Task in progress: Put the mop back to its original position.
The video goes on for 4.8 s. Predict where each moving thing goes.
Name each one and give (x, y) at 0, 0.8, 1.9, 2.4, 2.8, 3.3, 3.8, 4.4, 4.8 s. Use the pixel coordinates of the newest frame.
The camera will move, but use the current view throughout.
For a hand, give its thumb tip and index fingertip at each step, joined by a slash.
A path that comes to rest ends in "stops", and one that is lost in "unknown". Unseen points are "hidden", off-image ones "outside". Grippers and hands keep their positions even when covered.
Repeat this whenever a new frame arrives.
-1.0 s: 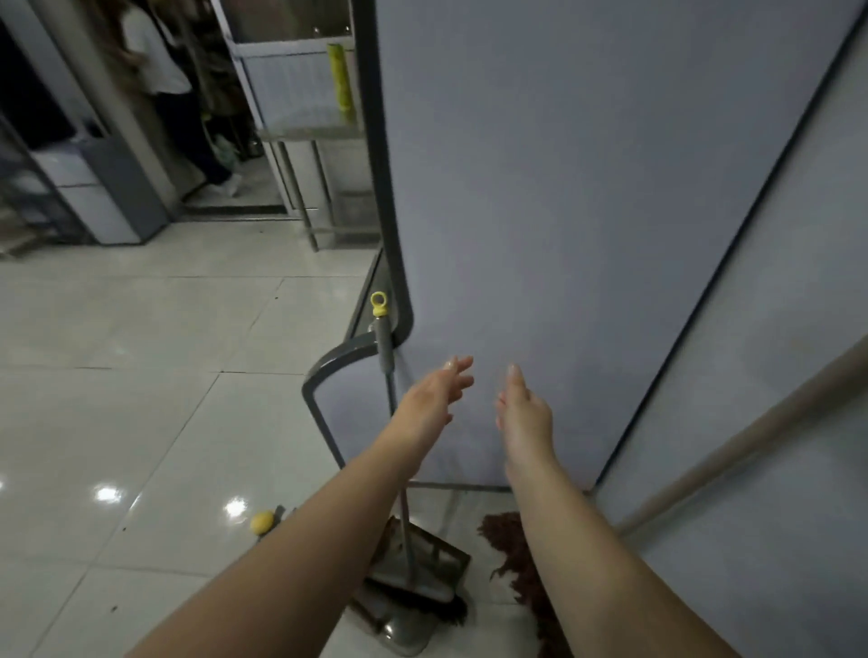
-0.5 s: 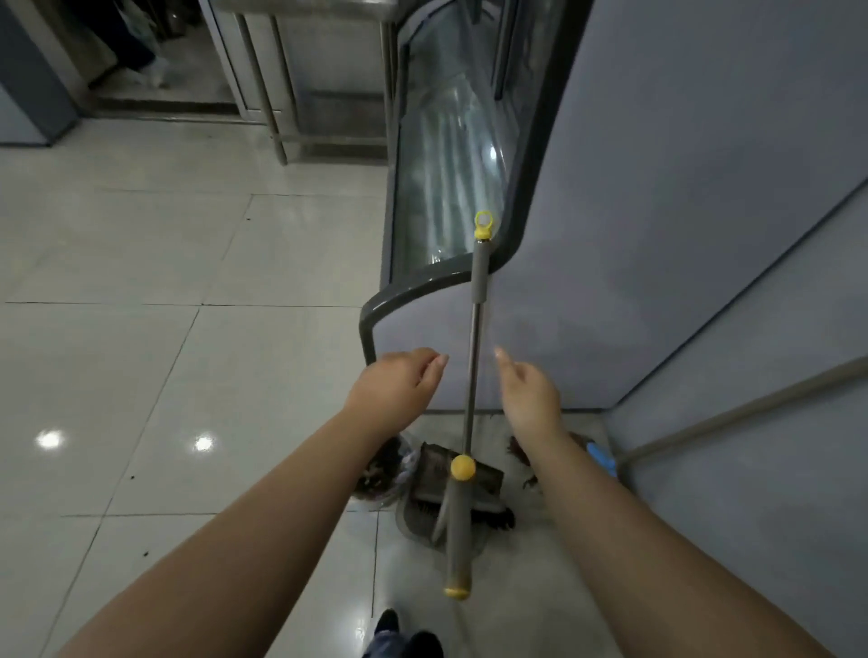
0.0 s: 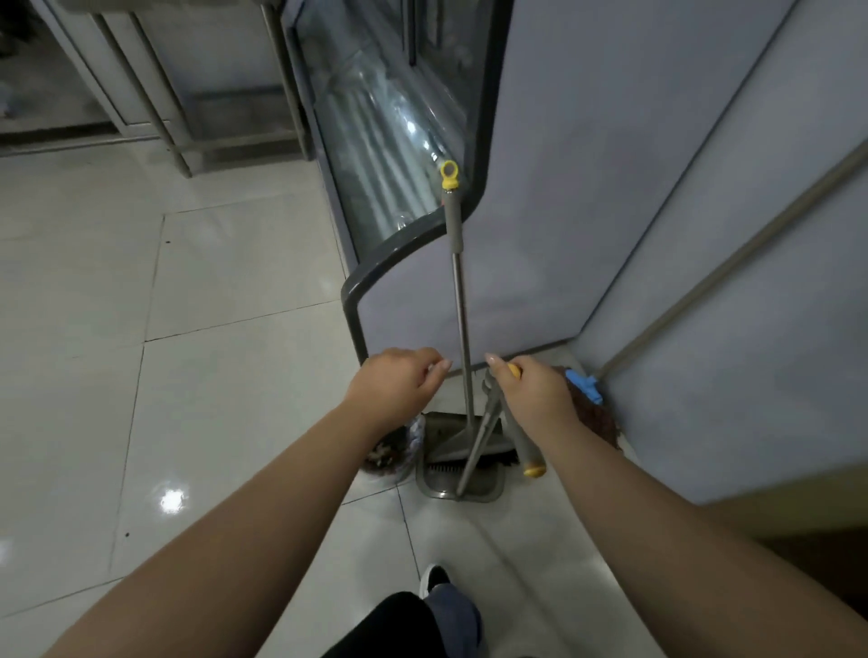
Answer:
gray broom with yellow hanging loop: (462, 326) (462, 326) (467, 312) (491, 329) (513, 348) (532, 363) (512, 347) (490, 311) (505, 310)
gray long-handled dustpan: (468, 468) (430, 432) (445, 378) (461, 378) (516, 393) (579, 397) (552, 378) (541, 335) (567, 319)
left hand: (446, 356)/(435, 370) (419, 286)/(416, 290) (470, 189)/(463, 188) (503, 226)/(505, 209) (563, 261)/(552, 247) (599, 270)/(584, 256) (566, 241)/(547, 231) (546, 193)/(523, 188) (562, 188)/(538, 183)
right hand: (490, 353)/(507, 383) (494, 346)/(528, 364) (531, 341)/(562, 358) (544, 324)/(557, 327) (619, 322)/(629, 318) (673, 325)/(700, 326) (630, 294)/(633, 301) (583, 242)/(587, 243) (578, 229)/(581, 234)

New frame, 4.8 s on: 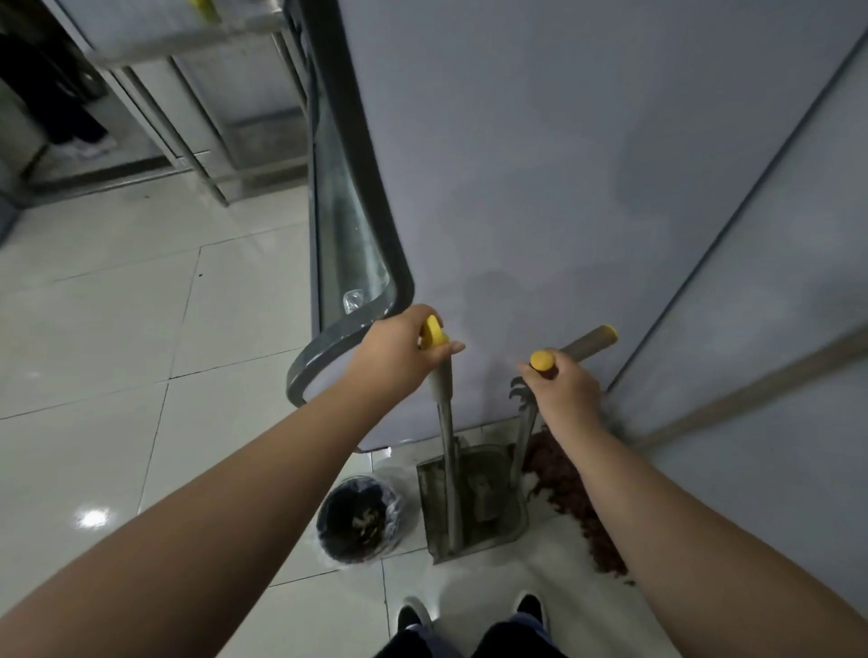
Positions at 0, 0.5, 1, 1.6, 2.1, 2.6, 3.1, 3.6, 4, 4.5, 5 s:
gray broom with yellow hanging loop: (448, 434) (446, 454) (468, 463) (509, 427) (509, 433) (507, 434) (515, 422) (507, 433) (507, 443) (557, 430) (538, 434)
gray long-handled dustpan: (494, 491) (480, 505) (486, 518) (466, 522) (464, 523) (458, 524) (451, 518) (456, 521) (401, 478) (419, 487) (417, 504)
left hand: (463, 339)/(439, 322) (487, 388)/(471, 363) (507, 420)/(503, 376) (540, 357)/(532, 318) (530, 358)/(516, 325) (533, 360)/(521, 326) (542, 371)/(535, 333) (458, 391)/(483, 411) (492, 441)/(526, 453) (521, 438)/(555, 434) (515, 441)/(543, 433)
right hand: (521, 359)/(531, 359) (518, 386)/(527, 391) (549, 378)/(538, 374) (543, 370)/(536, 374) (551, 363)/(541, 364) (523, 422)/(549, 360) (500, 417)/(540, 378) (503, 418)/(560, 382) (508, 416)/(550, 398) (545, 402)/(576, 395) (531, 407)/(556, 396)

